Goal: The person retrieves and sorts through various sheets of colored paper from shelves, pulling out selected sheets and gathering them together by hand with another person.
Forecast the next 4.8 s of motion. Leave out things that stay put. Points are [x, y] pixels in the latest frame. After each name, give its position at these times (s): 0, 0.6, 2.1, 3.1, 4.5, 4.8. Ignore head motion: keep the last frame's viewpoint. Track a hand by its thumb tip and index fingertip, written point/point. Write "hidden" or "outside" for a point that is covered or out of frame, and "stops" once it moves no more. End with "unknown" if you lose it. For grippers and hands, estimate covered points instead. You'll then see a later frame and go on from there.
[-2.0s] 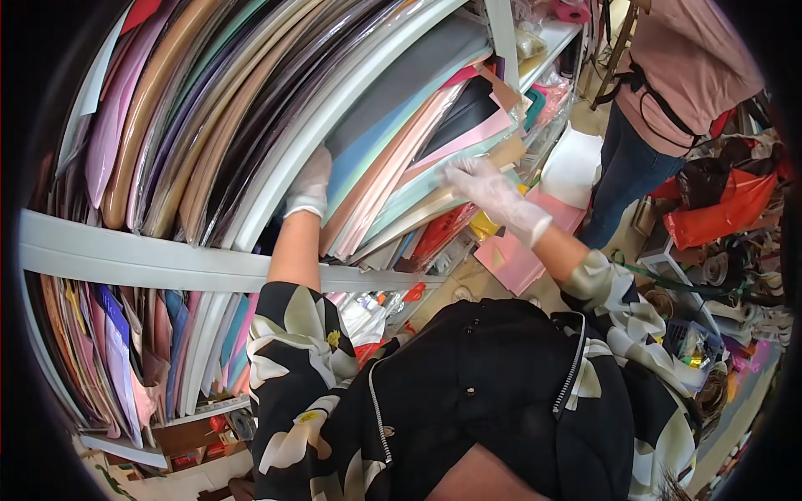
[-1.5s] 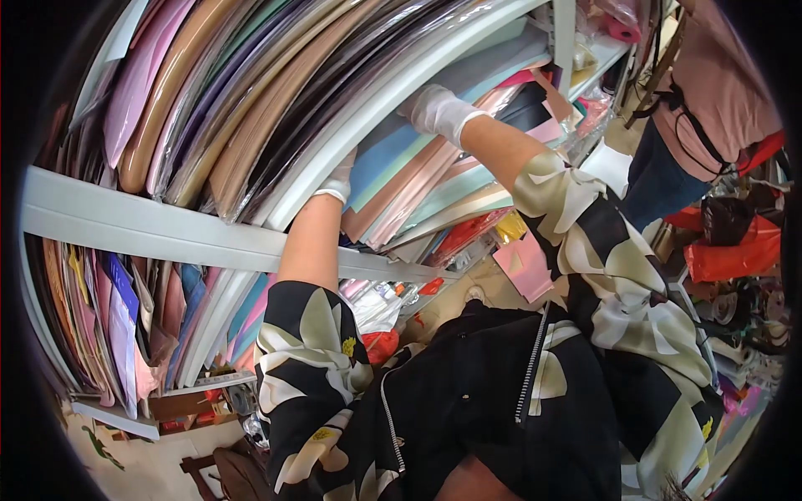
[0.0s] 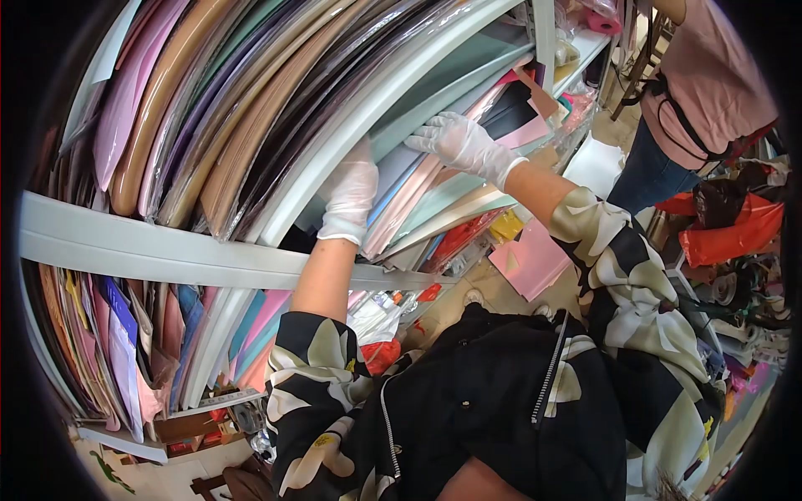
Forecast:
stack of mint, blue and peach paper sheets: [407, 115] [416, 116] [424, 106] [426, 100] [458, 122] [461, 128]
left hand: [357, 142]/[354, 128] [376, 165]/[379, 143] [404, 150]/[396, 115] [415, 134]/[396, 102] [423, 198]/[413, 146] [433, 201]/[438, 161]
right hand: [433, 147]/[411, 139] [448, 134]/[450, 130] [457, 118]/[455, 110] [453, 86]/[457, 86] [437, 193]/[436, 189] [447, 209]/[445, 205]

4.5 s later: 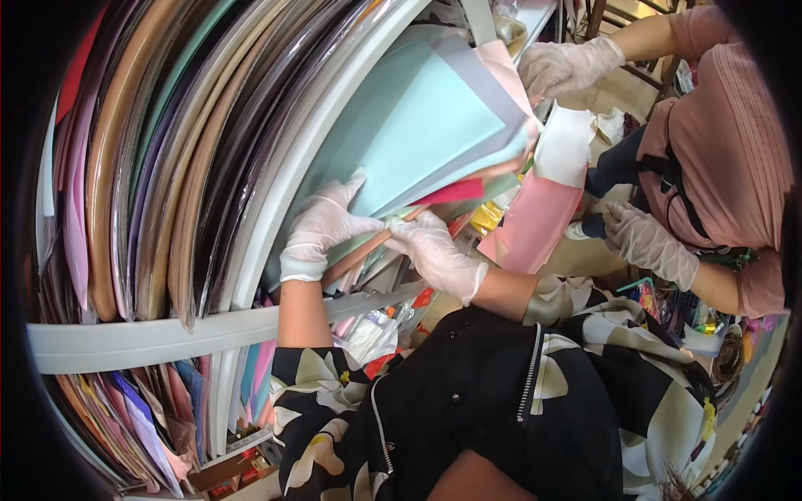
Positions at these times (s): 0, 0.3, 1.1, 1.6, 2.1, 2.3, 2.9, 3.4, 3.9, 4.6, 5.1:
stack of mint, blue and peach paper sheets: [401, 138] [405, 143] [391, 160] [416, 171] [428, 168] [429, 164] [419, 179] [479, 160] [558, 30] hidden hidden
stack of grey-green and pink paper sheets: hidden hidden hidden [331, 251] [331, 251] [331, 251] [331, 251] [331, 251] [331, 251] [355, 181] [368, 168]
left hand: [380, 227]/[361, 173] [390, 227]/[388, 184] [382, 230]/[398, 202] [395, 268]/[400, 238] [402, 290]/[410, 267] [371, 270]/[387, 246] [400, 269]/[421, 245] [414, 282]/[428, 254] [431, 274]/[423, 242] [404, 190]/[363, 153] [389, 170]/[364, 147]
right hand: [393, 218]/[392, 213] [407, 232]/[404, 228] [432, 241]/[425, 237] [424, 255]/[413, 248] [463, 229]/[442, 221] [486, 227]/[467, 220] [504, 248]/[487, 233] [512, 274]/[498, 261] [523, 270]/[509, 267] [536, 268]/[523, 264] [540, 268]/[530, 268]

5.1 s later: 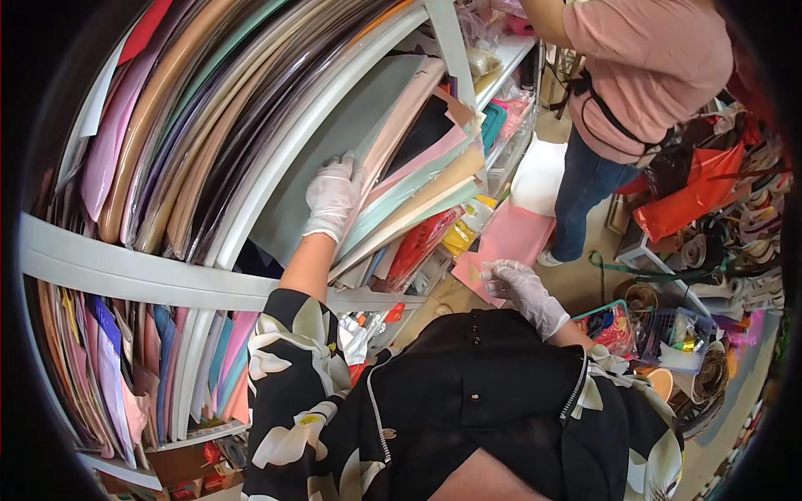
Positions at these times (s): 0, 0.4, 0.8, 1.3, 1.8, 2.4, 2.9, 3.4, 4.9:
stack of grey-green and pink paper sheets: [345, 153] [352, 148] [347, 158] [351, 151] [360, 148] [371, 137] [370, 134] [358, 133] [354, 210]
left hand: [366, 172]/[347, 152] [360, 170]/[348, 149] [361, 174]/[362, 162] [370, 169]/[364, 166] [381, 175]/[372, 156] [359, 157]/[377, 139] [360, 161]/[388, 134] [352, 156]/[346, 134] [333, 270]/[335, 256]
right hand: [497, 266]/[489, 267] [505, 271]/[495, 271] [509, 272]/[500, 271] [512, 271]/[502, 269] [512, 270]/[503, 268] [523, 272]/[514, 272] [529, 275]/[520, 274] [534, 282]/[525, 277] [470, 185]/[461, 185]

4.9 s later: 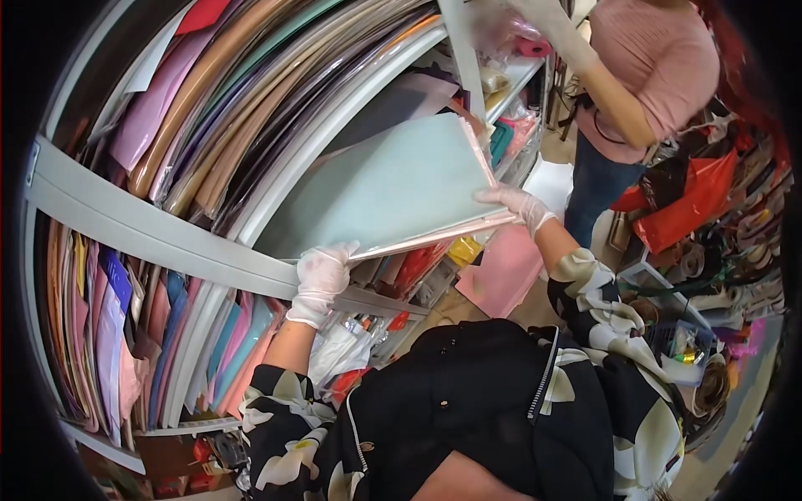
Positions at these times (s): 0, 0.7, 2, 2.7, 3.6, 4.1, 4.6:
stack of grey-green and pink paper sheets: [382, 188] [402, 222] [444, 191] [428, 168] hidden hidden hidden
stack of translucent blue and pink sheets: [388, 110] [388, 110] [388, 110] [388, 110] [359, 155] stops
left hand: [348, 261]/[351, 247] [351, 259]/[369, 248] [423, 239]/[432, 234] [428, 231]/[430, 225] [364, 168]/[362, 145] [346, 153]/[369, 128] [342, 148]/[372, 124]
right hand: [480, 187]/[471, 188] [510, 246]/[504, 233] [476, 267]/[452, 244] [496, 220]/[498, 206] [554, 314]/[550, 313] [553, 323]/[551, 323] [561, 324]/[557, 324]

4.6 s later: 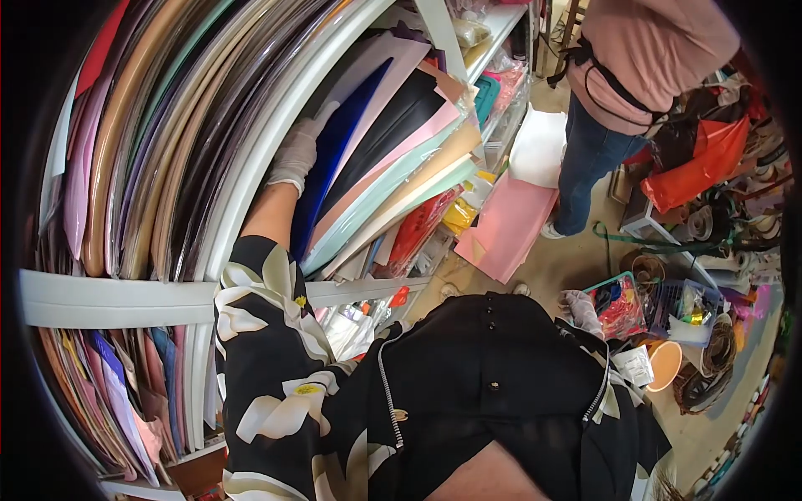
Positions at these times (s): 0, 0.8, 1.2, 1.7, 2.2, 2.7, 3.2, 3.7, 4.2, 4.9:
stack of translucent blue and pink sheets: [323, 138] [330, 126] [321, 134] [324, 122] [321, 115] [322, 134] [326, 123] [331, 123] [324, 112] [340, 140]
left hand: [304, 138]/[333, 105] [360, 142]/[345, 116] [346, 139]/[327, 120] [331, 133]/[321, 119] [328, 139]/[327, 139] [338, 143]/[342, 133] [350, 125]/[345, 130] [361, 128]/[349, 120] [342, 114]/[334, 113] [324, 186]/[327, 166]
right hand: [567, 295]/[562, 293] [571, 306]/[566, 307] [571, 301]/[566, 301] [574, 308]/[568, 310] [573, 304]/[568, 305] [569, 300]/[565, 302] [571, 305]/[566, 306] [572, 301]/[568, 302] [571, 310]/[566, 312] [520, 178]/[494, 181]

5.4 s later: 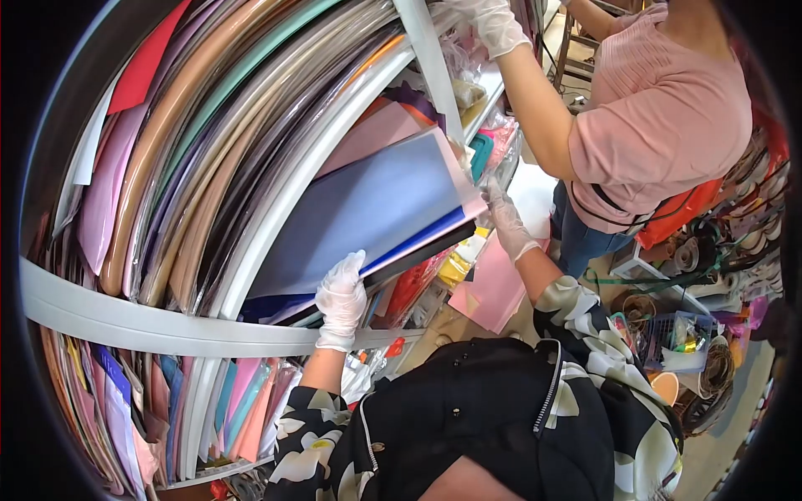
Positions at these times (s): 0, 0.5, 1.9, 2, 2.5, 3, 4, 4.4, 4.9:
stack of translucent blue and pink sheets: [357, 213] [365, 230] [375, 273] [377, 275] [394, 273] [403, 258] [440, 268] [451, 263] [418, 254]
left hand: [354, 276]/[363, 254] [363, 299]/[369, 272] [370, 310]/[380, 299] [369, 312]/[380, 300] [346, 309]/[365, 290] [365, 307]/[383, 291] [376, 305]/[398, 300] [369, 293]/[386, 288] [380, 291]/[393, 286]
right hand: [492, 179]/[475, 194] [472, 201]/[466, 197] [487, 246]/[474, 243] [483, 249]/[472, 244] [506, 263]/[502, 256] [528, 258]/[524, 241] [534, 264]/[529, 252] [594, 274]/[587, 255] [752, 274]/[754, 266]

